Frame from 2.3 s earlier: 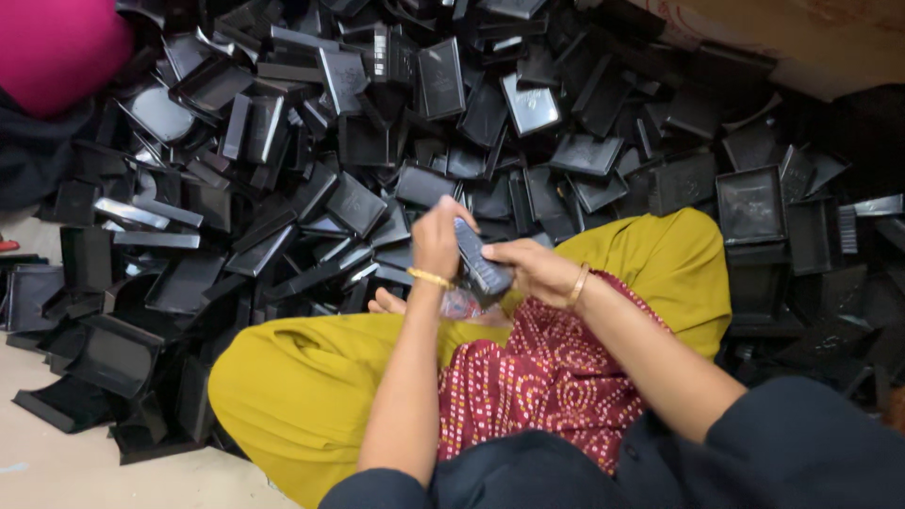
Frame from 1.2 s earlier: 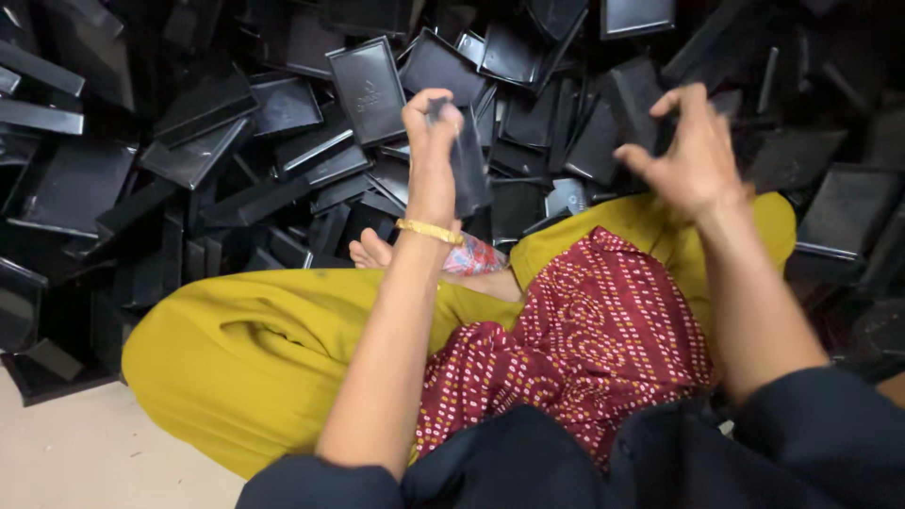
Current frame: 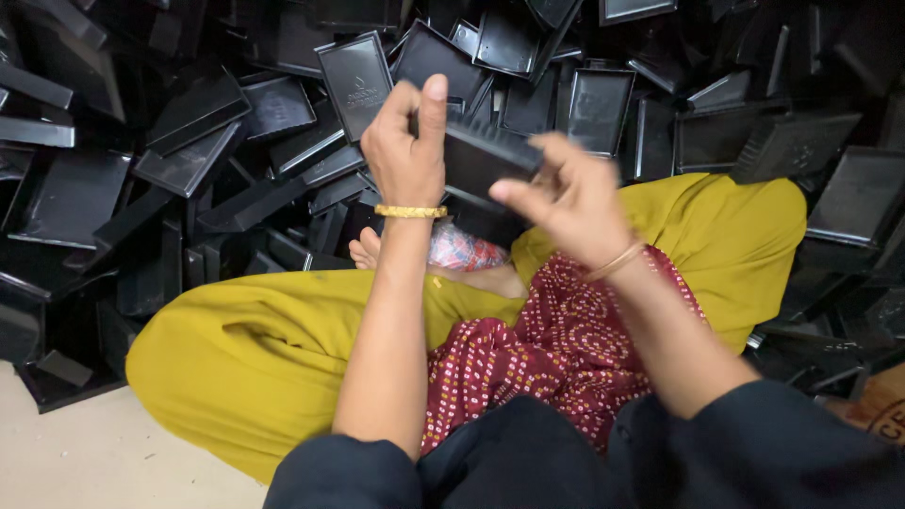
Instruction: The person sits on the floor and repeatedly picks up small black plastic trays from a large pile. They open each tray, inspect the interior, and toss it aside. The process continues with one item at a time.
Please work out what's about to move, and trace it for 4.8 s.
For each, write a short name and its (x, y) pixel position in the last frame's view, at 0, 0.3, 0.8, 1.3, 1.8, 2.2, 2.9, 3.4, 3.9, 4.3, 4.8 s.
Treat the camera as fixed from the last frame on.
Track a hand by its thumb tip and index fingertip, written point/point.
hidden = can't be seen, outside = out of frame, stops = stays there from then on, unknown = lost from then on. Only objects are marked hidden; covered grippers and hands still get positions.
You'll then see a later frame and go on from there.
black plastic tray: (356, 86) (356, 86) (483, 146) (490, 168) (497, 179) (486, 180) hidden hidden hidden hidden hidden
ribbed black plastic tray: hidden hidden (570, 107) (517, 146) (510, 155) (490, 147) hidden hidden hidden hidden hidden
black plastic tray: hidden hidden hidden hidden hidden hidden hidden hidden hidden (479, 93) (642, 39)
ribbed black plastic tray: hidden hidden hidden hidden hidden hidden hidden hidden hidden (718, 101) (721, 54)
left hand: (439, 80)/(420, 119) (399, 69)/(331, 9) (462, 94)/(472, 74) (451, 86)/(495, 61) (472, 95)/(504, 84) (430, 74)/(431, 111) (472, 131)/(477, 128) (482, 152)/(490, 123) (452, 81)/(436, 51) (455, 40)/(463, 14) outside
right hand: (505, 188)/(517, 150) (849, 42)/(812, 32) (580, 115)/(602, 96) (503, 172)/(543, 90) (513, 167)/(514, 118) (491, 187)/(508, 149) (501, 204)/(516, 133) (514, 213)/(536, 140) (615, 100)/(636, 84) (726, 104)/(794, 41) (692, 118)/(770, 41)

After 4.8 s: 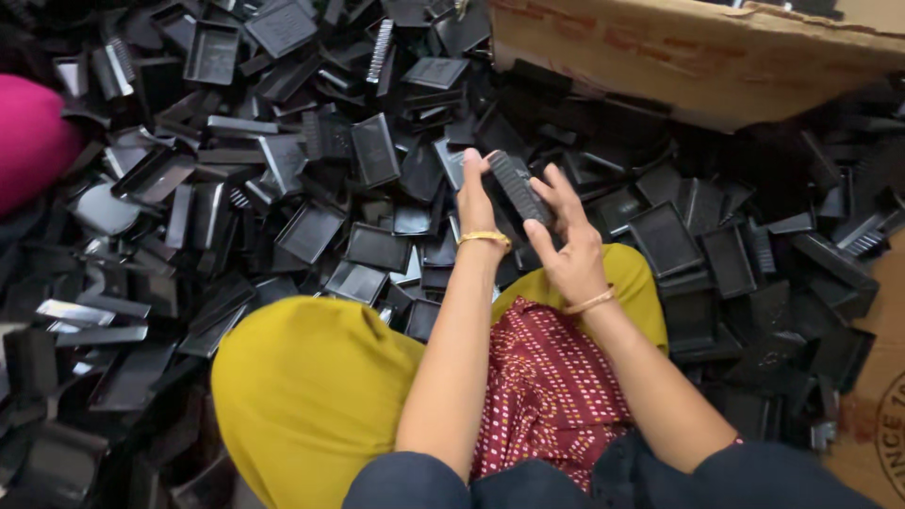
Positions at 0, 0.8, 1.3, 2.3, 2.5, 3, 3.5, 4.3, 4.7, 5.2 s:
black plastic tray: (503, 198) (438, 249) hidden hidden hidden hidden hidden hidden hidden hidden
ribbed black plastic tray: (520, 192) (441, 237) hidden hidden hidden hidden hidden hidden hidden hidden
black plastic tray: hidden hidden hidden hidden (448, 242) (431, 252) (412, 257) (419, 256) (407, 266) hidden
ribbed black plastic tray: hidden hidden hidden hidden (568, 216) (580, 204) (433, 256) (432, 250) (414, 255) hidden
left hand: (465, 156)/(497, 154) (416, 197)/(399, 220) (446, 217)/(440, 212) (463, 258)/(448, 197) (454, 229)/(421, 186) (432, 230)/(414, 199) (372, 218)/(412, 210) (379, 226)/(413, 207) (378, 217)/(379, 241) (441, 256)/(421, 236)
right hand: (525, 228)/(542, 180) (453, 262)/(454, 245) (674, 134)/(657, 118) (550, 254)/(524, 220) (551, 236)/(544, 217) (591, 208)/(596, 174) (424, 304)/(440, 253) (422, 283)/(435, 239) (418, 286)/(438, 274) (603, 131)/(592, 112)

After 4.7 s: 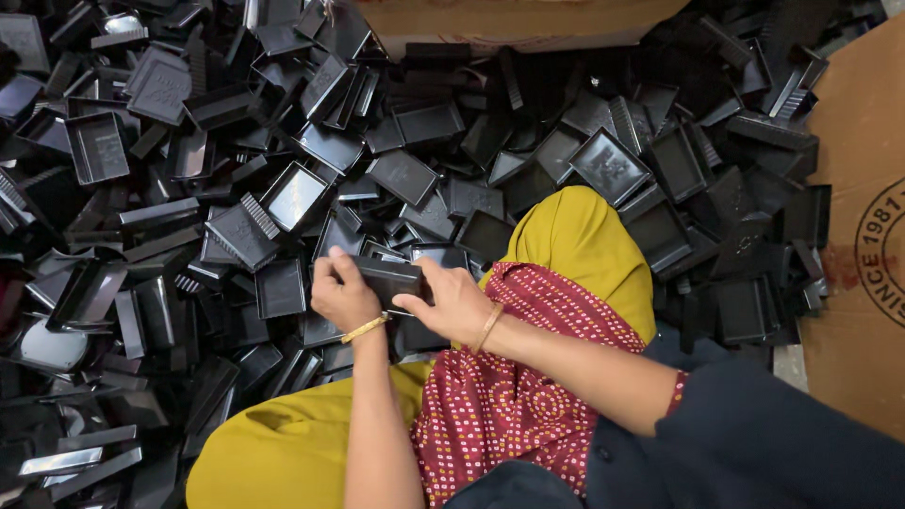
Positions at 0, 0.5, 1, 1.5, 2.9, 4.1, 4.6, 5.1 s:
ribbed black plastic tray: hidden hidden (469, 205) (422, 272) hidden hidden hidden hidden
black plastic tray: hidden hidden hidden hidden (396, 268) (419, 259) (424, 281) hidden
ribbed black plastic tray: hidden hidden hidden hidden hidden (428, 248) (427, 267) hidden
left hand: (337, 250)/(348, 272) (417, 261)/(390, 249) (371, 250)/(361, 237) (330, 253)/(365, 233) (416, 279)/(389, 260) (381, 238)/(406, 214) (374, 235)/(386, 259) (388, 200)/(378, 210)
right hand: (401, 303)/(417, 282) (520, 87)/(503, 71) (460, 214)/(474, 171) (426, 304)/(435, 259) (475, 211)/(467, 158) (427, 285)/(437, 225) (432, 289)/(443, 267) (463, 207)/(446, 177)

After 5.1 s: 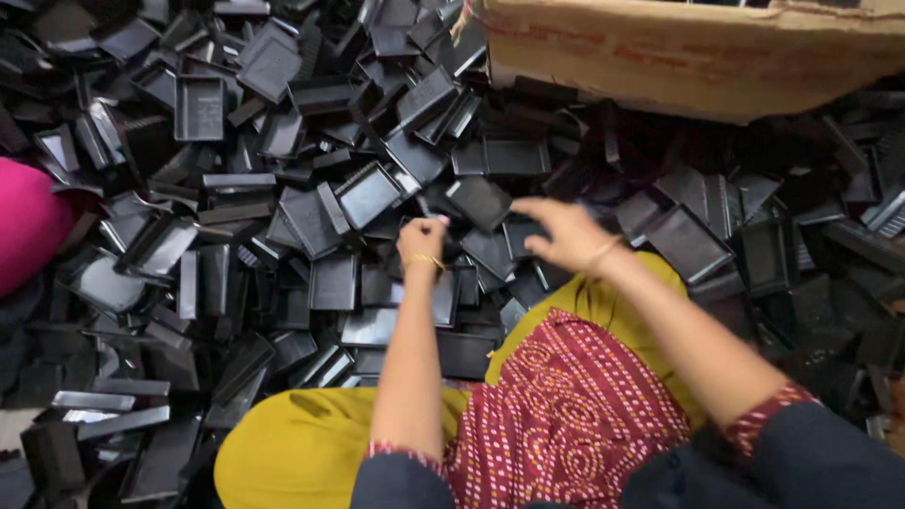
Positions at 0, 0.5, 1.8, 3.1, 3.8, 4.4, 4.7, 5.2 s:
black plastic tray: hidden (453, 272) (458, 283) (468, 239) hidden hidden hidden hidden
ribbed black plastic tray: hidden (487, 247) (487, 266) (477, 229) hidden hidden hidden hidden
black plastic tray: hidden hidden hidden hidden (448, 281) (444, 283) (451, 282) (461, 296)
left hand: (449, 211)/(435, 218) (444, 267)/(420, 236) (422, 243)/(460, 224) (409, 244)/(428, 248) (425, 271)/(416, 249) (414, 256)/(442, 240) (418, 251)/(444, 231) (439, 247)/(426, 266)
right hand: (526, 239)/(516, 205) (484, 278)/(480, 229) (483, 300)/(504, 241) (508, 244)/(515, 226) (484, 279)/(484, 234) (448, 304)/(464, 253) (456, 302)/(469, 255) (472, 311)/(474, 291)

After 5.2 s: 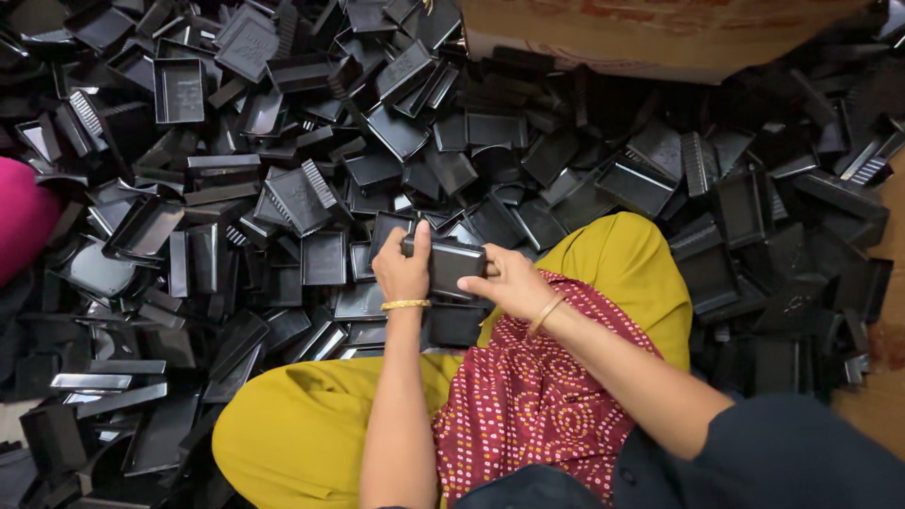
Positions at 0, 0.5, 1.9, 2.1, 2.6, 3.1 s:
left hand: (426, 223)/(414, 244) (470, 278)/(454, 233) (425, 223)/(447, 207) (428, 225)/(450, 207) (433, 225)/(445, 205) (418, 219)/(417, 237)
right hand: (461, 285)/(463, 265) (599, 162)/(603, 110) (462, 261)/(469, 222) (463, 260)/(460, 227) (473, 255)/(469, 216) (467, 271)/(461, 260)

